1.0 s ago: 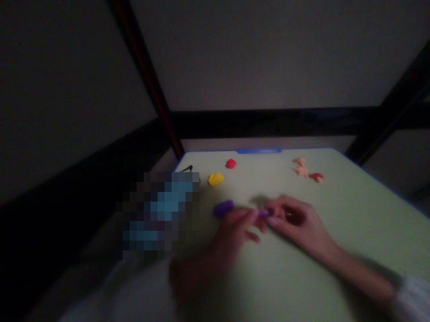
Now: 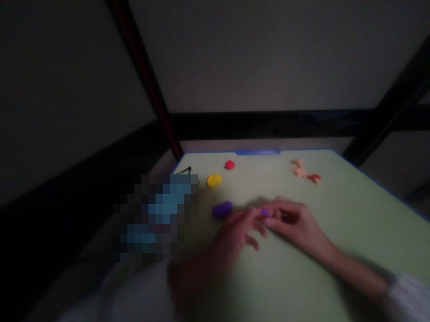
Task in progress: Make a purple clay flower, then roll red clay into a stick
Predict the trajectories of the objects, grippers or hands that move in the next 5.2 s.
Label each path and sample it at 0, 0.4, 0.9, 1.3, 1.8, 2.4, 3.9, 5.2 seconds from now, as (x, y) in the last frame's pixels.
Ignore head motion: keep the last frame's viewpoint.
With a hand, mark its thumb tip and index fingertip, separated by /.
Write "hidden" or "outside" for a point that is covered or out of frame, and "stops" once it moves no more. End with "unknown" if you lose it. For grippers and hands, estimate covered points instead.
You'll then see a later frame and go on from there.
right hand: (263, 221)/(260, 213) (268, 217)/(267, 214) (278, 205)/(279, 198) (276, 200)/(276, 197) (279, 209)/(280, 207) (279, 215)/(274, 217) (288, 211)/(278, 218) (290, 234)/(272, 212)

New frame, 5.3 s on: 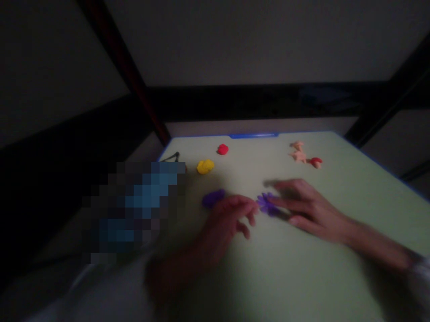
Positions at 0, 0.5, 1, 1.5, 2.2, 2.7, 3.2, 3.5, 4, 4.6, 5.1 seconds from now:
purple clay flower: (267, 204) (269, 203) (270, 203) (268, 203) (269, 203) (269, 203) (269, 203) (269, 203) (265, 211) (261, 212) (262, 219)
left hand: (256, 208)/(256, 210) (255, 207)/(256, 210) (256, 207)/(256, 210) (256, 207)/(257, 210) (254, 207)/(256, 210) (253, 206)/(254, 208) (254, 206)/(254, 208) (252, 203)/(251, 203) (267, 217)/(255, 197) (264, 214)/(255, 200) (261, 211)/(258, 217)
right hand: (287, 227)/(267, 203) (289, 236)/(267, 211) (290, 242)/(267, 215) (287, 232)/(265, 204) (290, 232)/(267, 206) (286, 188)/(279, 187) (275, 195)/(272, 197) (276, 195)/(277, 199) (269, 204)/(273, 206) (265, 222)/(269, 213) (261, 226)/(263, 211)

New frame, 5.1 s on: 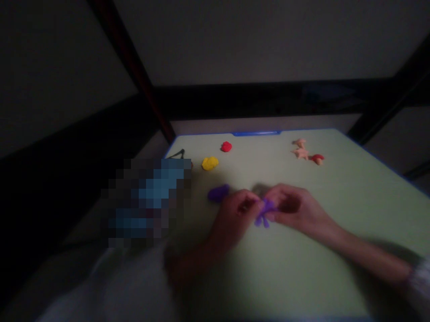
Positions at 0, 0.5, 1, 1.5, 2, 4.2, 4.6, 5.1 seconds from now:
purple clay flower: (265, 211) (277, 191) (307, 164) (307, 165) (306, 169) stops
purple clay lump: (218, 193) (218, 193) (218, 193) (218, 193) hidden (249, 193) (258, 199) (263, 200)
left hand: (264, 204)/(260, 210) (255, 198)/(251, 193) (255, 203)/(252, 196) (255, 202)/(253, 199) (243, 200)/(241, 181) unknown
right hand: (264, 218)/(266, 204) (274, 196)/(280, 185) (305, 164)/(313, 160) (313, 158)/(317, 154) (327, 155)/(326, 157) (250, 216)/(246, 184) (250, 216)/(244, 185) (258, 210)/(248, 195)

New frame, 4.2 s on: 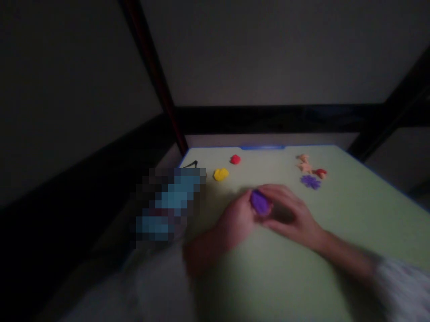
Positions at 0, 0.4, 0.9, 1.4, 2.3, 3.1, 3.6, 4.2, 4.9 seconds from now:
purple clay lump: (260, 202) (269, 208) (273, 209) (272, 215) (270, 214) (272, 213) (270, 213) (268, 211) (246, 198)
right hand: (261, 224)/(258, 194) (262, 223)/(256, 195) (270, 218)/(260, 203) (262, 229)/(255, 203) (266, 223)/(262, 208) (268, 218)/(271, 216) (268, 217)/(260, 212) (267, 216)/(265, 203) (271, 205)/(262, 195)

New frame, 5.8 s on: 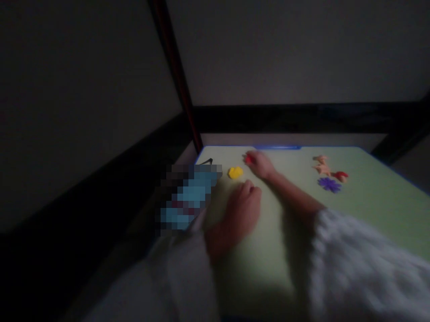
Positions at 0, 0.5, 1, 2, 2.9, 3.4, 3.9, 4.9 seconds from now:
purple clay lump: (256, 186) (253, 181) (255, 178) (259, 171) stops
red clay lump: (249, 159) (285, 174) (300, 186) (274, 198) (275, 203) (275, 206) (288, 199) (294, 208)
left hand: (259, 198)/(263, 205) (255, 184)/(258, 178) (271, 171)/(275, 161) (281, 200)/(280, 205) unknown
right hand: (245, 158)/(245, 153) (278, 171)/(276, 172) (293, 177)/(289, 186) (298, 193)/(297, 206) (295, 196)/(295, 210) (295, 200)/(293, 212) (281, 220)/(282, 191) (278, 225)/(276, 192)

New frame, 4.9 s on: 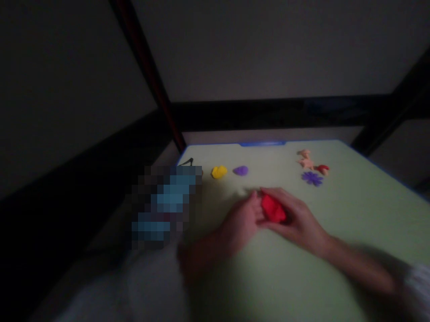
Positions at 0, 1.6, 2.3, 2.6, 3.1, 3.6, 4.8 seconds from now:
red clay lump: (273, 208) (270, 214) (275, 212) (275, 215) (270, 215) (267, 216) (279, 218)
right hand: (261, 225)/(258, 191) (267, 232)/(261, 190) (269, 224)/(263, 209) (270, 221)/(263, 214) (261, 224)/(258, 205) (262, 232)/(255, 202) (266, 225)/(263, 221)

